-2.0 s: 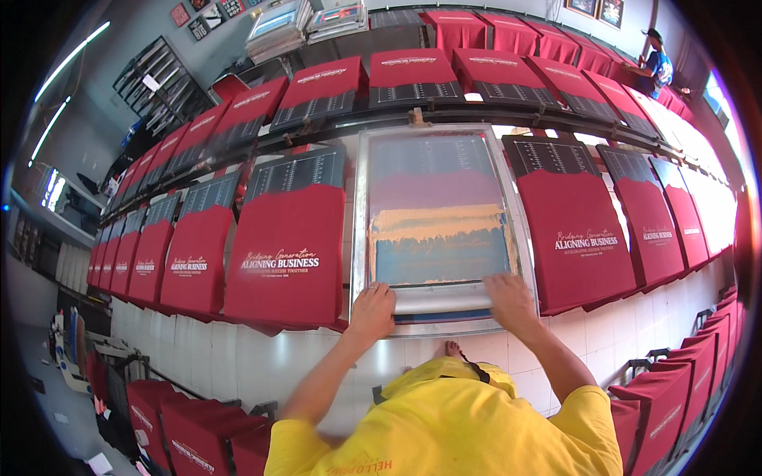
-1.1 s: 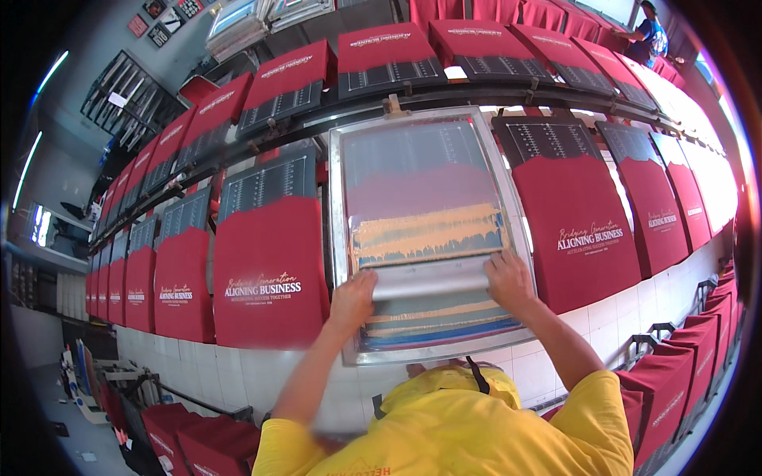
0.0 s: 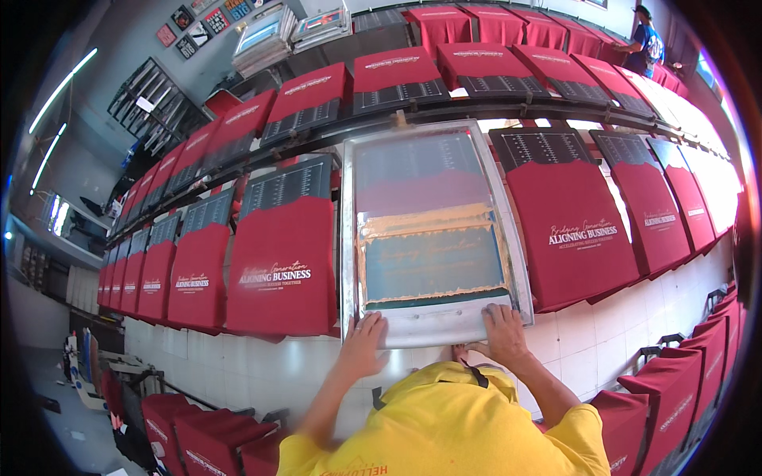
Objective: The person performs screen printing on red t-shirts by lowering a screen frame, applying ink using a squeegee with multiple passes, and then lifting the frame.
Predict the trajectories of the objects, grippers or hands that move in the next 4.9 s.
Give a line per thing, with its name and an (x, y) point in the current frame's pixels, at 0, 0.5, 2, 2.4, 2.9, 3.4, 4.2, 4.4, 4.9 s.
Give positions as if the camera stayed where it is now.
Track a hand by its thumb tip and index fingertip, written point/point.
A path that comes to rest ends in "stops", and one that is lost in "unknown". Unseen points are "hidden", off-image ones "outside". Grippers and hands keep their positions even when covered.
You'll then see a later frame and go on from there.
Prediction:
aluminium screen printing frame: (429, 221) (429, 221) (430, 220) (444, 210) (556, 208) (564, 205) (560, 203) (559, 203) (568, 204)
metal-handled squeegee: (435, 325) (435, 321) (559, 306) (559, 306) (559, 306) (559, 306) (559, 306) (559, 306) (556, 299)
right hand: (475, 338)/(486, 312) (493, 300)/(495, 287) (522, 269)/(520, 268) (538, 269)/(535, 262) (625, 261)/(622, 253) (628, 252)/(624, 245) (626, 251)/(623, 246) (627, 251)/(623, 245) (619, 290)/(617, 270)

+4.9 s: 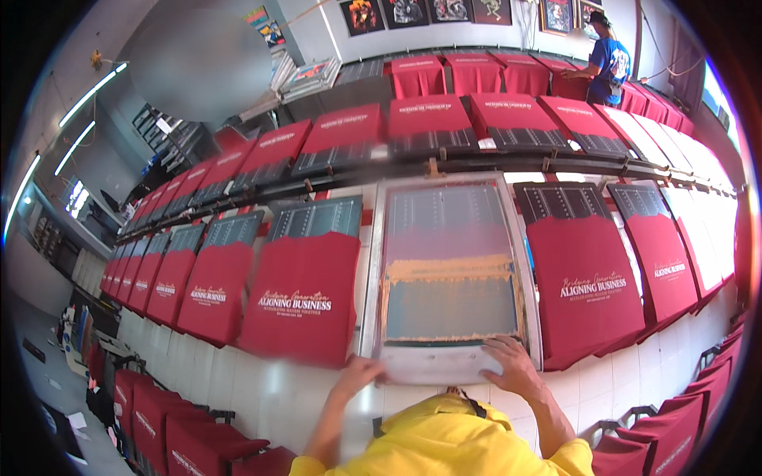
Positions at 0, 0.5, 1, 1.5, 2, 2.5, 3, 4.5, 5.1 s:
metal-handled squeegee: (443, 363) (452, 351) (455, 294) (456, 293) (445, 269) (462, 357) (452, 345) (450, 310) (443, 370)
left hand: (381, 365)/(386, 371) (450, 384)/(460, 388) (454, 380)/(460, 394) (454, 384)/(457, 398) (453, 383)/(460, 396) (455, 384)/(467, 395) (391, 362)/(396, 346) (384, 311)/(392, 302) (389, 382)/(396, 361)
right hand: (489, 369)/(488, 345) (478, 364)/(474, 350) (475, 301)/(470, 291) (476, 299)/(471, 285) (473, 278)/(471, 264) (481, 357)/(478, 343) (480, 352)/(474, 335) (509, 307)/(505, 298) (486, 387)/(500, 361)

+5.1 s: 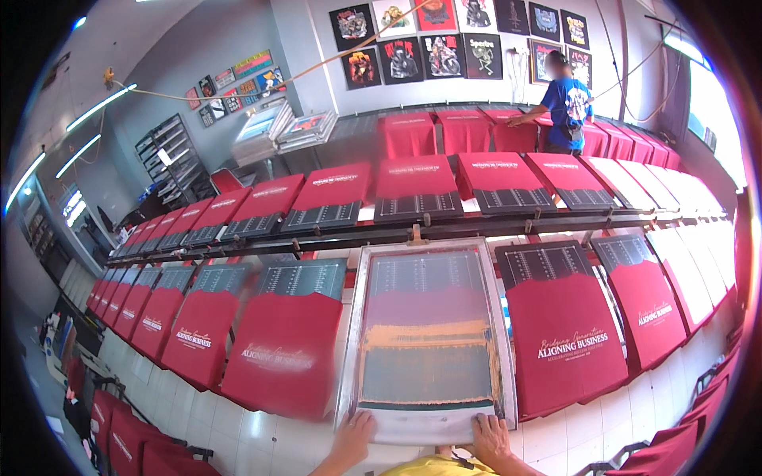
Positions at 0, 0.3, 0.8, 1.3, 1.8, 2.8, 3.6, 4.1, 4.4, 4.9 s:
aluminium screen printing frame: (426, 331) (425, 333) (423, 331) (421, 332) (458, 325) (546, 315) (544, 316) (545, 317) (558, 315) (559, 316)
metal-handled squeegee: (424, 426) (419, 424) (419, 424) (419, 424) (419, 424) (419, 424) (419, 424) (419, 424) (419, 424) (526, 388)
left hand: (365, 438)/(372, 419) (357, 420)/(351, 405) (333, 392)/(336, 397) (334, 392)/(335, 395) (375, 405)/(375, 411) (490, 385)/(491, 392) (482, 387)/(480, 394) (484, 387)/(477, 392) (513, 389)/(507, 389) (574, 422)/(570, 424)
right hand: (461, 445)/(475, 420) (491, 411)/(502, 394) (508, 393)/(510, 386) (509, 388)/(508, 384) (554, 376)/(552, 369) (619, 350)/(617, 346) (619, 353)/(616, 350) (619, 352)/(618, 346) (613, 366)/(616, 350) (593, 389)/(588, 377)

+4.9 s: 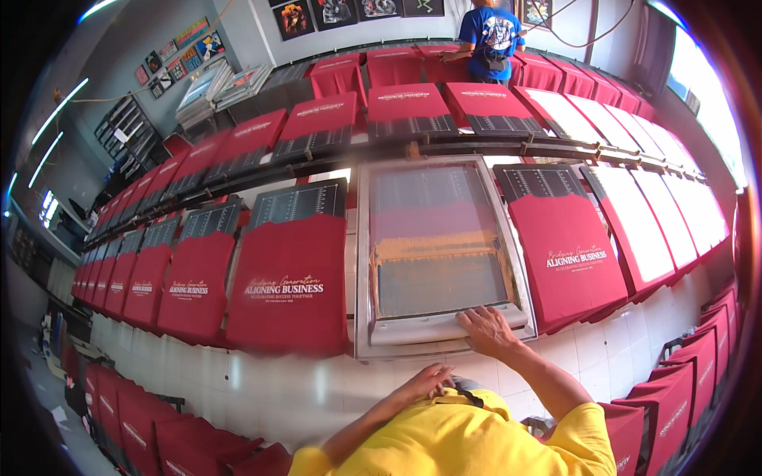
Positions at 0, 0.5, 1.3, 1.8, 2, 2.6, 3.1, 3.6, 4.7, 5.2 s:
metal-handled squeegee: (445, 326) (440, 267) (440, 254) (435, 276) (444, 323) (443, 323) (442, 338) (437, 273) (444, 342) (598, 308)
left hand: (451, 370)/(453, 372) (445, 358)/(456, 367) (446, 362)/(452, 372) (444, 362)/(449, 372) (446, 362)/(451, 373) (384, 337)/(391, 321) (382, 351)/(393, 333) (381, 281)/(388, 270) (395, 362)/(387, 334) (345, 322)/(345, 323)
right hand: (471, 336)/(462, 320) (460, 280)/(458, 266) (459, 260)/(457, 251) (464, 282)/(460, 270) (469, 327)/(468, 318) (499, 323)/(494, 308) (506, 341)/(502, 330) (491, 274)/(488, 264) (495, 340)/(501, 319) (520, 304)/(521, 301)

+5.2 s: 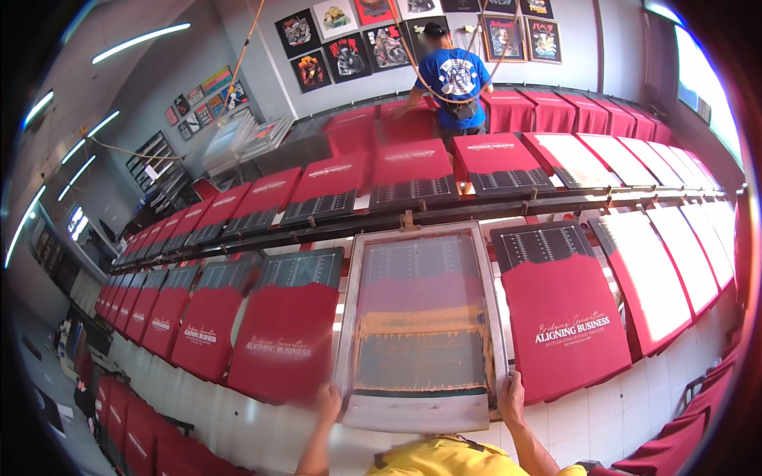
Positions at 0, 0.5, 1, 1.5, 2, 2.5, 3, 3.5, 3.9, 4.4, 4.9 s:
aluminium screen printing frame: (420, 319) (420, 321) (467, 317) (559, 309) (560, 303) (560, 301) (556, 302) (561, 301) stops
metal-handled squeegee: (416, 412) (416, 412) (416, 412) (416, 412) (416, 412) (416, 412) (416, 412) (416, 412) (579, 384) (576, 372) (567, 324)
left hand: (333, 385)/(334, 385) (330, 378)/(334, 383) (371, 392)/(370, 396) (477, 384)/(480, 387) (479, 368)/(481, 377) (480, 370)/(485, 377) (481, 373)/(476, 376) (490, 370)/(485, 374) (532, 410)/(531, 409) (571, 408)/(572, 408) (568, 401)/(573, 411)
right hand: (507, 379)/(509, 375) (510, 376)/(509, 374) (555, 369)/(552, 363) (628, 349)/(624, 346) (625, 338)/(622, 339) (625, 340)/(623, 344) (620, 342)/(618, 341) (626, 336)/(627, 330) (596, 396)/(592, 381) (597, 375)/(593, 364) (583, 326)/(581, 320)

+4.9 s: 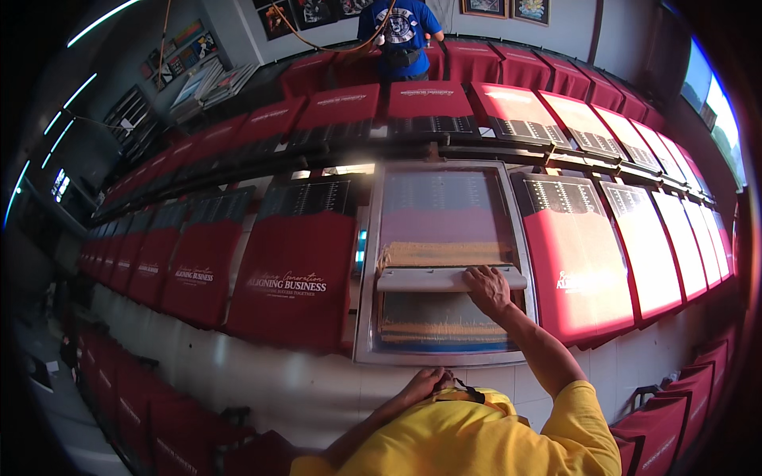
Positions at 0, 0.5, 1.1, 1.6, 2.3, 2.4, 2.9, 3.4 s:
metal-handled squeegee: (450, 280) (449, 275) (452, 258) (449, 333) (448, 321) (446, 339) (445, 289) (448, 317)
left hand: (443, 367)/(450, 380) (442, 369)/(445, 382) (441, 367)/(444, 381) (420, 368)/(420, 349) (386, 323)/(393, 313) (387, 340)/(394, 329) (392, 288)/(397, 284) (388, 314)/(396, 306)
right hand: (471, 287)/(468, 280) (473, 280)/(467, 272) (475, 266)/(473, 256) (476, 342)/(470, 331) (503, 330)/(502, 318) (503, 351)/(502, 336) (500, 298)/(497, 287) (505, 327)/(502, 316)

